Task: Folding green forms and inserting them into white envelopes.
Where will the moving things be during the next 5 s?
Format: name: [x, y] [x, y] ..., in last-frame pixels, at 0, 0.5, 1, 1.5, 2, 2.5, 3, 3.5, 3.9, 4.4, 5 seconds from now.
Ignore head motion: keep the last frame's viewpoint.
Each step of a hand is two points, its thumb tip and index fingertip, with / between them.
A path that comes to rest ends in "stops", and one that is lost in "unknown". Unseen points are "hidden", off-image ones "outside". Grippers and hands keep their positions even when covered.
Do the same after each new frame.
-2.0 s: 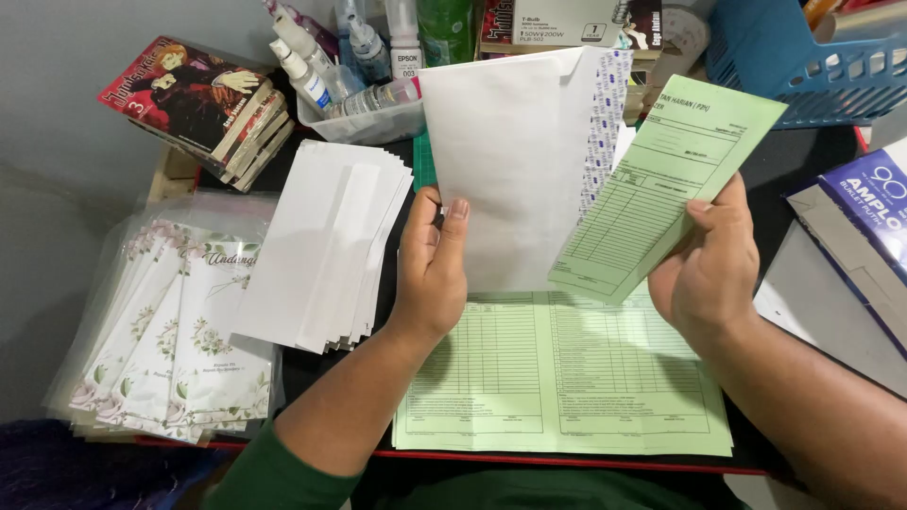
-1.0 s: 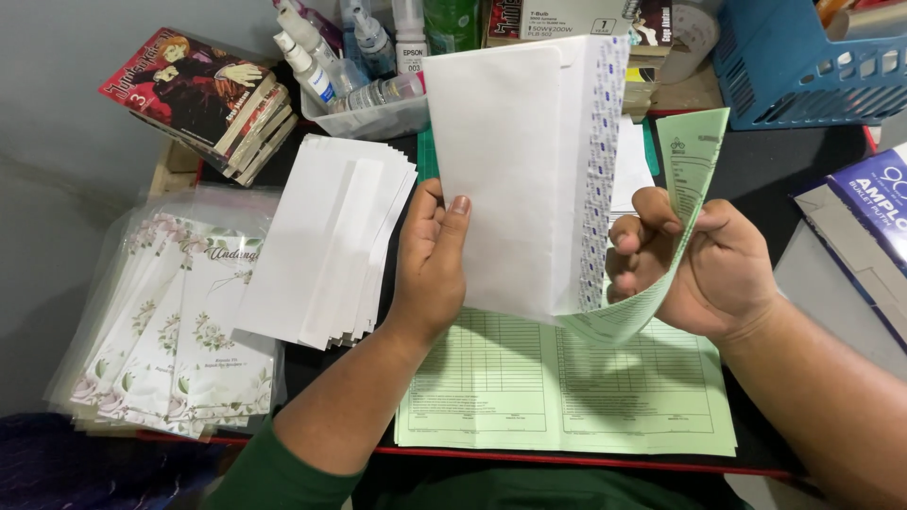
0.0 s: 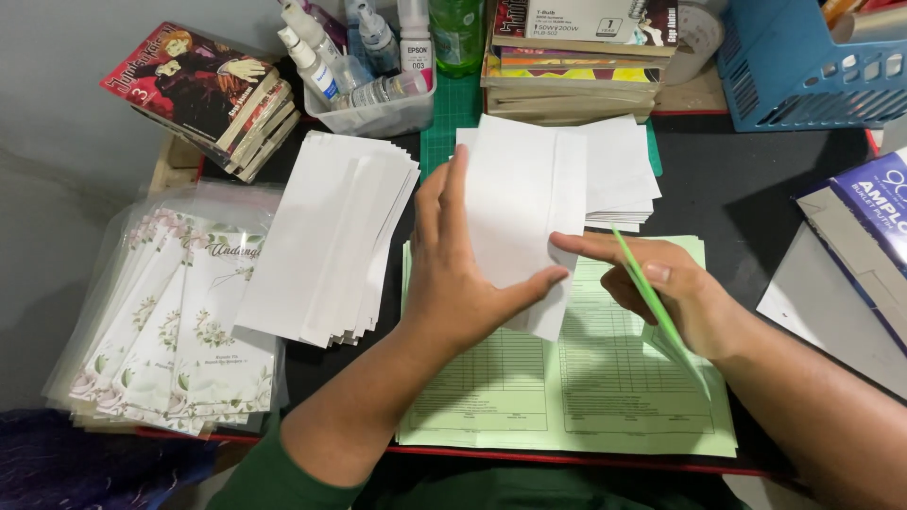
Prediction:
white envelope: [522, 220] [504, 232] [318, 236] [316, 247] stops
green checklist form: [660, 312] [591, 364] [621, 307] [557, 253] [550, 231] [541, 245] [554, 260] [565, 231] [579, 226] [580, 190] [543, 343]
left hand: [562, 274]/[458, 150] [542, 300]/[493, 169] [363, 278]/[334, 213] [531, 281]/[539, 238] [539, 272]/[529, 252] [538, 281]/[561, 255] [519, 291]/[525, 227] [481, 238]/[468, 173] [459, 208]/[465, 215] [336, 182]/[338, 196] [408, 322]/[387, 279]
right hand: [638, 261]/[560, 242] [625, 298]/[554, 262] [670, 245]/[593, 235] [611, 236]/[611, 222] [582, 276]/[603, 237] [583, 265]/[588, 251] [612, 244]/[615, 241] [699, 186]/[691, 189] [740, 175]/[728, 193] [887, 151]/[851, 169] [690, 331]/[713, 294]

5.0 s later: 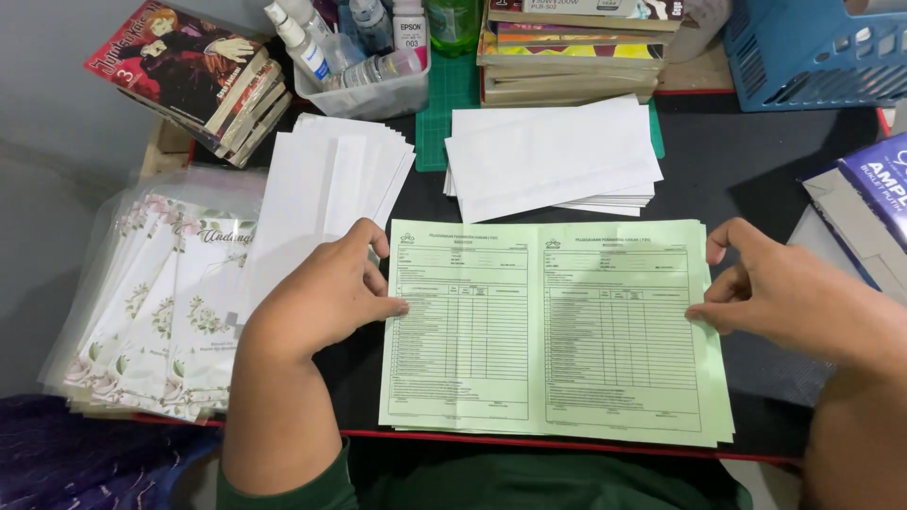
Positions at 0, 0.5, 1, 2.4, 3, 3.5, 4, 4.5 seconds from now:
left hand: [404, 308]/[383, 265] [424, 301]/[379, 266] [571, 367]/[564, 294] [570, 395]/[530, 302] [542, 375]/[464, 261] [530, 365]/[485, 252] [496, 349]/[424, 252] [502, 360]/[423, 252]
right hand: [691, 316]/[716, 279] [698, 313]/[739, 278] [577, 354]/[558, 288] [555, 412]/[558, 317] [608, 368]/[626, 298] [589, 343]/[610, 242] [646, 329]/[664, 245] [630, 341]/[651, 239]

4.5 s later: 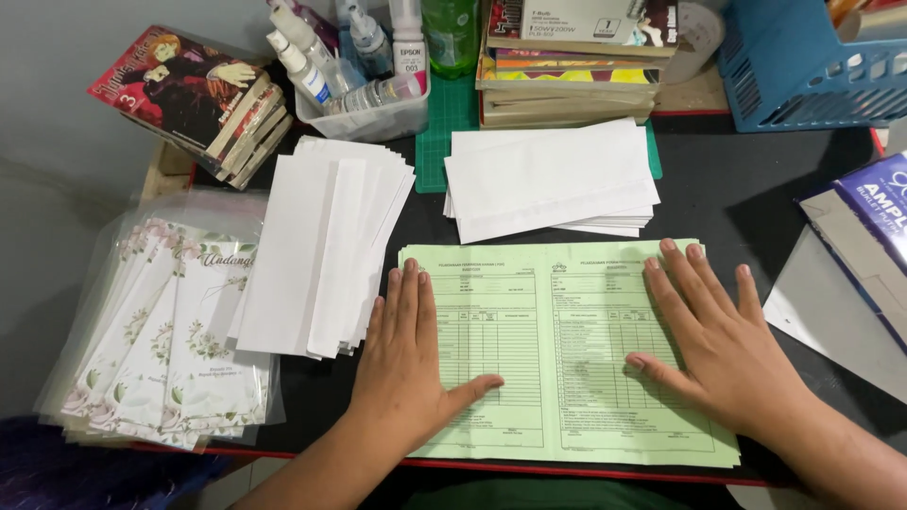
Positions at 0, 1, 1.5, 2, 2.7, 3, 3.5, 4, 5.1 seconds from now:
white envelope: [551, 180] [572, 216] [571, 258] [553, 256] [548, 253] [548, 251] [544, 244] [541, 245] [527, 214]
left hand: [501, 381]/[422, 273] [520, 272]/[492, 194] [544, 329]/[498, 193] [519, 290]/[489, 193] [517, 276]/[477, 188] [510, 269]/[473, 188] [520, 280]/[472, 184] [519, 279]/[468, 180] [464, 226]/[474, 220]
right hand: [630, 361]/[648, 259] [578, 227]/[583, 249] [567, 292]/[563, 304] [563, 307]/[544, 269] [563, 295]/[525, 260] [562, 299]/[531, 263] [567, 299]/[543, 252] [552, 295]/[531, 255] [586, 235]/[573, 219]

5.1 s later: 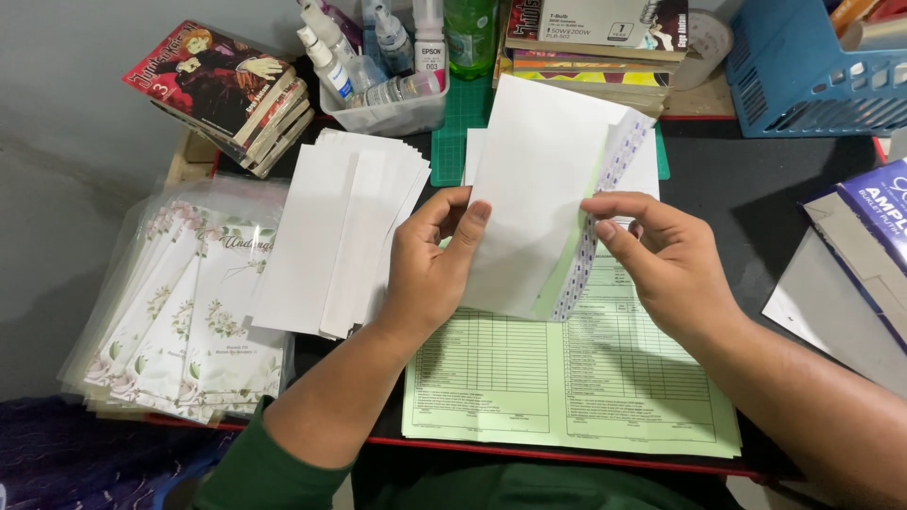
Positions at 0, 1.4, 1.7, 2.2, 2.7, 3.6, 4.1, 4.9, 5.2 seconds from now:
white envelope: [546, 198] [526, 227] [534, 212] [519, 206] [495, 217] [323, 229] stops
green table form: [570, 248] [678, 269] [672, 272] [673, 281] [679, 307] [584, 230] [559, 243] [554, 250] [546, 224]
left hand: [483, 210]/[492, 207] [499, 230]/[475, 192] [504, 218]/[494, 193] [510, 216]/[494, 194] [517, 260]/[460, 166] [499, 256]/[500, 199] [522, 258]/[528, 237] [515, 299]/[546, 273] [485, 265]/[469, 287]
right hand: [598, 225]/[586, 210] [676, 208]/[601, 208] [668, 210]/[575, 217] [665, 214]/[575, 221] [603, 268]/[554, 234] [637, 196]/[632, 192] [602, 223]/[608, 204] [599, 239]/[592, 216] [627, 217]/[626, 202]

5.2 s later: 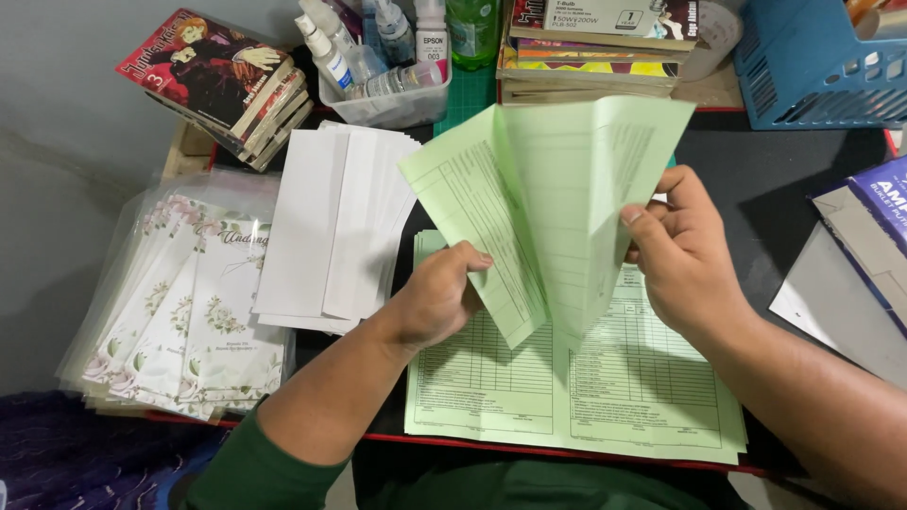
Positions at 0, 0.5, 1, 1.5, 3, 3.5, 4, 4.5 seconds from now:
green table form: [550, 220] [570, 199] [575, 187] [573, 156] [568, 335] stops
left hand: [488, 262]/[471, 283] [449, 246]/[451, 258] [458, 195]/[467, 170] [356, 152]/[360, 198] [555, 481]/[603, 404] [570, 469]/[620, 395] [580, 452]/[620, 383] [582, 447]/[622, 380]
right hand: [633, 212]/[632, 197] [729, 166]/[743, 162] [745, 135]/[740, 164] [836, 110]/[812, 141] [637, 336]/[626, 263] [603, 338]/[598, 264] [606, 325]/[598, 251] [616, 294]/[620, 230]

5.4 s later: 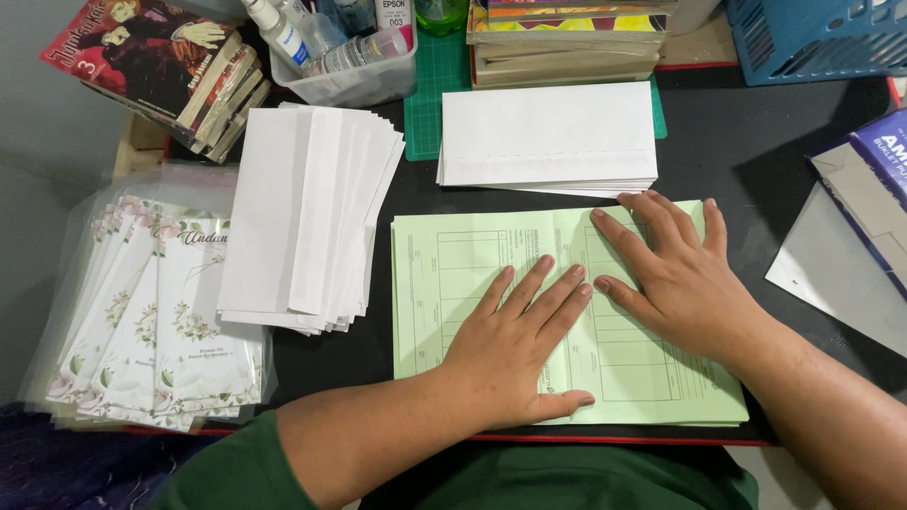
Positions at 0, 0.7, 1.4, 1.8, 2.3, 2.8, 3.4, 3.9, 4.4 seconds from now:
left hand: [592, 402]/[588, 285] [588, 400]/[579, 287] [550, 378]/[508, 258] [514, 371]/[455, 262] [541, 339]/[531, 251] [489, 341]/[477, 255] [486, 426]/[477, 253] [512, 415]/[479, 243] [552, 404]/[535, 261]
right hand: [600, 282]/[596, 217] [548, 380]/[534, 278] [614, 313]/[634, 212] [614, 312]/[634, 212] [615, 309]/[634, 214] [620, 320]/[617, 225] [635, 399]/[625, 224] [625, 398]/[620, 220] [624, 396]/[620, 222]

